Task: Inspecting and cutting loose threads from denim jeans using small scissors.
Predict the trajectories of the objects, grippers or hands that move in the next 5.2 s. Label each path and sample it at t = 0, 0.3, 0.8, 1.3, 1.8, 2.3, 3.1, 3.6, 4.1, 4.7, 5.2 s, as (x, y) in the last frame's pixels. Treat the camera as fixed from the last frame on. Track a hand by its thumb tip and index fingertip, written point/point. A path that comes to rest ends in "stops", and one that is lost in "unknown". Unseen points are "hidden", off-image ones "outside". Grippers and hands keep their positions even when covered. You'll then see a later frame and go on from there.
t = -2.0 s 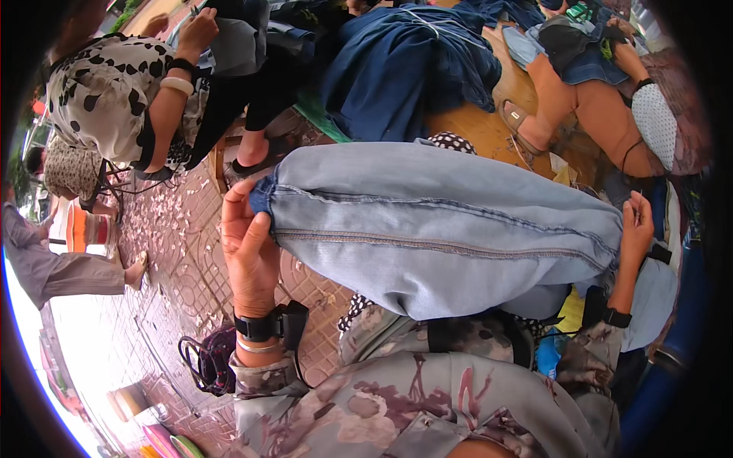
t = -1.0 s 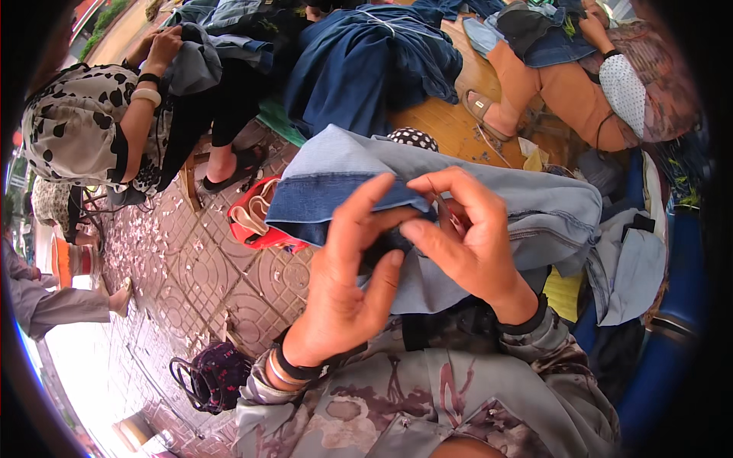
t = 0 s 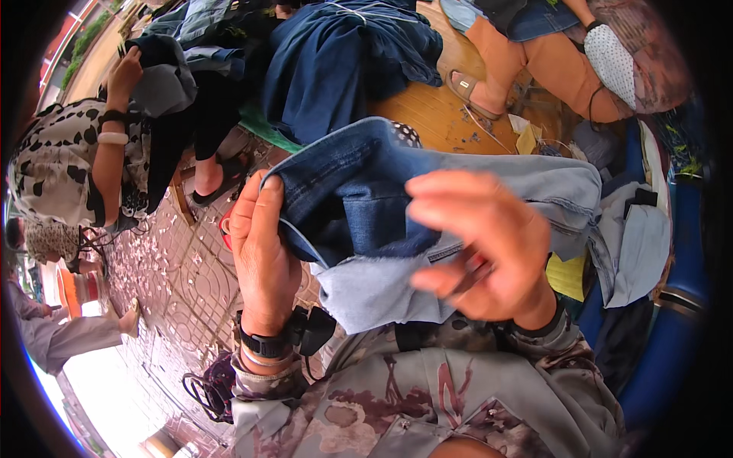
inside-out blue jeans: (424, 235) (445, 212) (442, 216) (438, 216) (428, 226) (430, 239) (449, 236) (452, 235) (449, 237) (420, 245) (408, 249)
small red thread snips: (472, 273) (473, 268) (474, 262) (473, 277) (481, 242) (539, 192) (503, 197) (509, 210) (496, 214) hidden hidden
left hand: (266, 179)/(286, 169) (228, 162)/(247, 152) (358, 266)/(335, 216) (313, 239)/(303, 231) (276, 215)/(288, 234) (295, 221)/(324, 232) (205, 220)/(231, 223) (221, 258)/(242, 269) (239, 305)/(274, 296) (235, 236)/(232, 226) (224, 237)/(235, 223)
right hand: (424, 264)/(424, 207) (434, 288)/(423, 281) (467, 240)/(459, 229) (442, 279)/(445, 253) (439, 255)/(434, 248) (493, 195)/(485, 190) (479, 239)/(481, 228) (468, 241)/(479, 237) (467, 220)/(474, 216) (413, 354)/(402, 357) (394, 367)/(372, 368)

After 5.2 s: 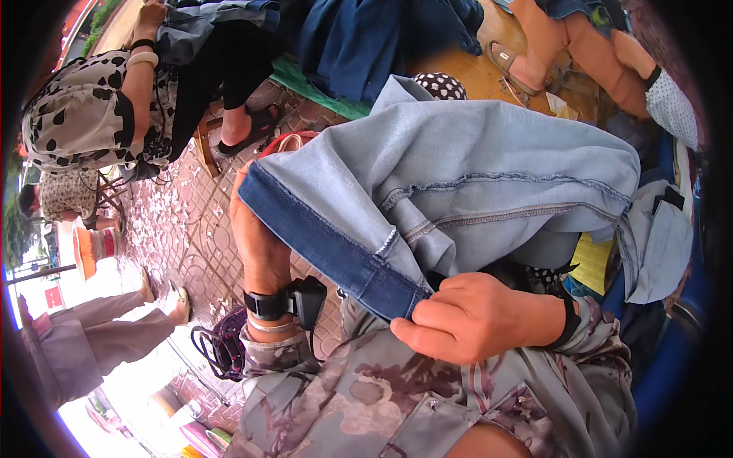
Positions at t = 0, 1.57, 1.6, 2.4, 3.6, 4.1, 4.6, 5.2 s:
inside-out blue jeans: (452, 195) (438, 182) (441, 181) (513, 181) (513, 175) (512, 173) (524, 178) (539, 179)
small red thread snips: hidden (610, 136) (616, 141) (652, 226) (613, 199) (610, 198) (613, 198) (606, 196)
left hand: (251, 174)/(265, 160) (194, 190)/(206, 174) (189, 193)/(201, 178) (230, 116)/(218, 105) (450, 177)/(453, 174) (455, 176)/(462, 165) (422, 135)/(419, 141) (535, 200)/(543, 195)
right hand: (426, 326)/(404, 324) (594, 132)/(586, 120) (601, 134)/(593, 121) (642, 213)/(642, 202) (603, 187)/(602, 178) (601, 186)/(599, 178) stops

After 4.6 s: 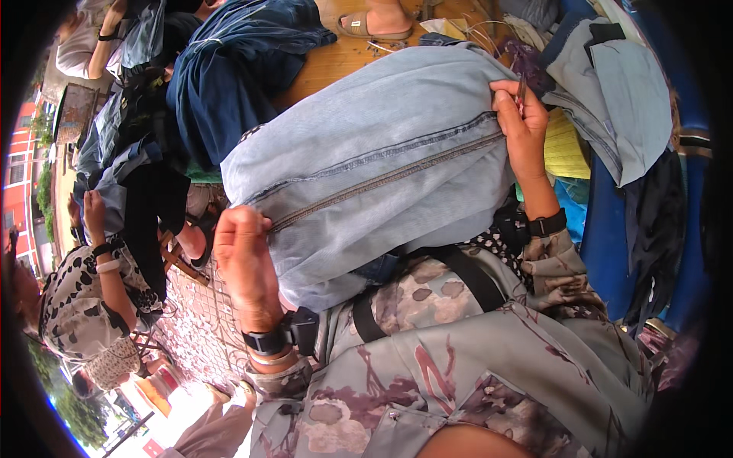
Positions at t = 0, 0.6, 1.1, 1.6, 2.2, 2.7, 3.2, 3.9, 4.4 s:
inside-out blue jeans: (372, 172) (399, 153) (425, 145) (397, 161) (376, 164) (374, 159) (374, 149) (398, 145) (394, 137)
small red thread snips: (521, 94) (510, 98) (584, 121) (578, 138) (509, 154) (484, 116) (469, 83) (474, 100) (441, 178)
left hand: (252, 215)/(253, 221) (407, 177)/(410, 169) (317, 186)/(309, 170) (185, 237)/(191, 234) (255, 242)/(207, 210) (247, 180)/(264, 175) (269, 152)/(267, 142) (363, 160)/(359, 157) (358, 161)/(357, 156)
right hand: (499, 93)/(492, 88) (490, 94)/(482, 90) (566, 112)/(560, 102) (561, 125)/(556, 115) (485, 156)/(476, 122) (446, 125)/(456, 115) (437, 97)/(441, 92) (442, 108)/(443, 100) (453, 144)/(403, 180)

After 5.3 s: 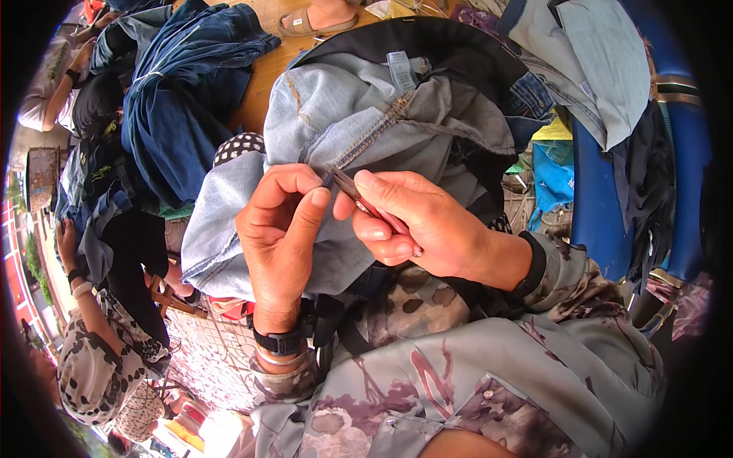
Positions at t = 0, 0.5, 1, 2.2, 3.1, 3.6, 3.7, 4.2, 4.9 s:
inside-out blue jeans: (355, 155) (353, 159) (355, 161) (323, 185) (336, 173) (344, 169) (350, 170) (374, 173) (371, 175)
small red thread snips: (369, 203) (372, 214) (351, 219) (366, 159) (368, 153) (377, 155) (392, 169) (538, 120) (472, 172)
left hand: (323, 190)/(319, 190) (287, 200)/(289, 183) (292, 202)/(297, 192) (318, 224)/(304, 204) (300, 191)/(305, 198) (318, 198)/(305, 187) (321, 204)/(310, 195) (258, 244)/(257, 246) (384, 231)/(366, 195)
right hand: (367, 169)/(342, 217) (371, 184)/(352, 231) (346, 188)/(332, 234) (353, 180)/(340, 172) (356, 173)/(339, 166) (363, 174)/(346, 167) (372, 187)/(354, 169) (511, 118)/(509, 94) (461, 167)/(460, 156)

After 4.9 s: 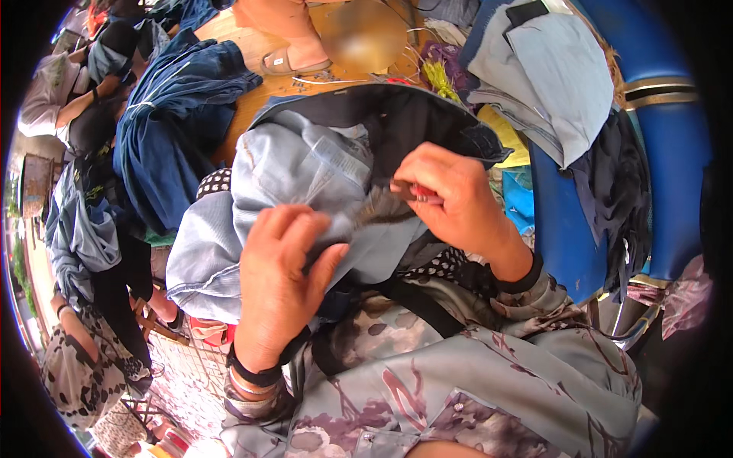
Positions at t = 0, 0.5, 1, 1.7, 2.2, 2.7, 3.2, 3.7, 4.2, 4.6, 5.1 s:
inside-out blue jeans: (326, 200) (315, 173) (291, 214) (314, 217) (324, 219) (339, 219) (325, 207) (325, 220) (323, 222) (328, 221) (322, 227)
small red thread snips: (419, 195) (437, 194) (411, 177) (423, 188) (464, 225) (465, 241) (377, 126) (374, 131) (416, 131) (426, 151) (407, 160)
left hand: (339, 249)/(321, 216) (392, 190)/(380, 163) (397, 226)/(376, 169) (385, 217)/(350, 153) (394, 221)/(368, 157) (400, 228)/(430, 197) (364, 209)/(360, 220) (349, 256)/(346, 269) (265, 387)/(247, 370) (265, 360)/(242, 349) (271, 368)/(258, 358)
right hand: (411, 191)/(406, 181) (419, 192)/(428, 185) (400, 191)/(408, 163) (403, 207)/(417, 209) (440, 235)/(452, 246) (442, 243)/(455, 248) (369, 134)/(388, 137) (368, 139)/(386, 139) (396, 137)/(409, 142) (407, 170)/(415, 177) (397, 178)/(400, 173)

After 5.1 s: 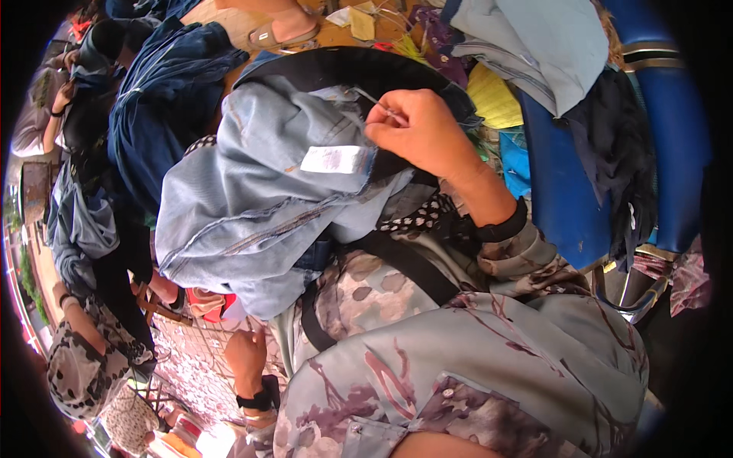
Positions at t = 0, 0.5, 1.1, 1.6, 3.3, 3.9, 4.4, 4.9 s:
inside-out blue jeans: (298, 183) (287, 179) (273, 154) (272, 154) (305, 165) (285, 160) (270, 171) (230, 196)
small red thread snips: (384, 110) (401, 91) (391, 93) (379, 98) (357, 178) (466, 101) (300, 35) (553, 21)
left hand: (266, 339)/(253, 330) (261, 324)/(257, 320) (336, 173)/(320, 165) (317, 162)/(316, 166) (334, 171)/(338, 172) (361, 178)/(343, 161) (365, 205)/(354, 193) (193, 299)/(169, 291)
right hand: (373, 129)/(378, 125) (383, 113)/(388, 121) (348, 120)/(342, 115) (341, 129)/(342, 122) (370, 180)/(359, 219) (472, 100)/(432, 111) (292, 44)/(293, 15) (495, 34)/(498, 57)

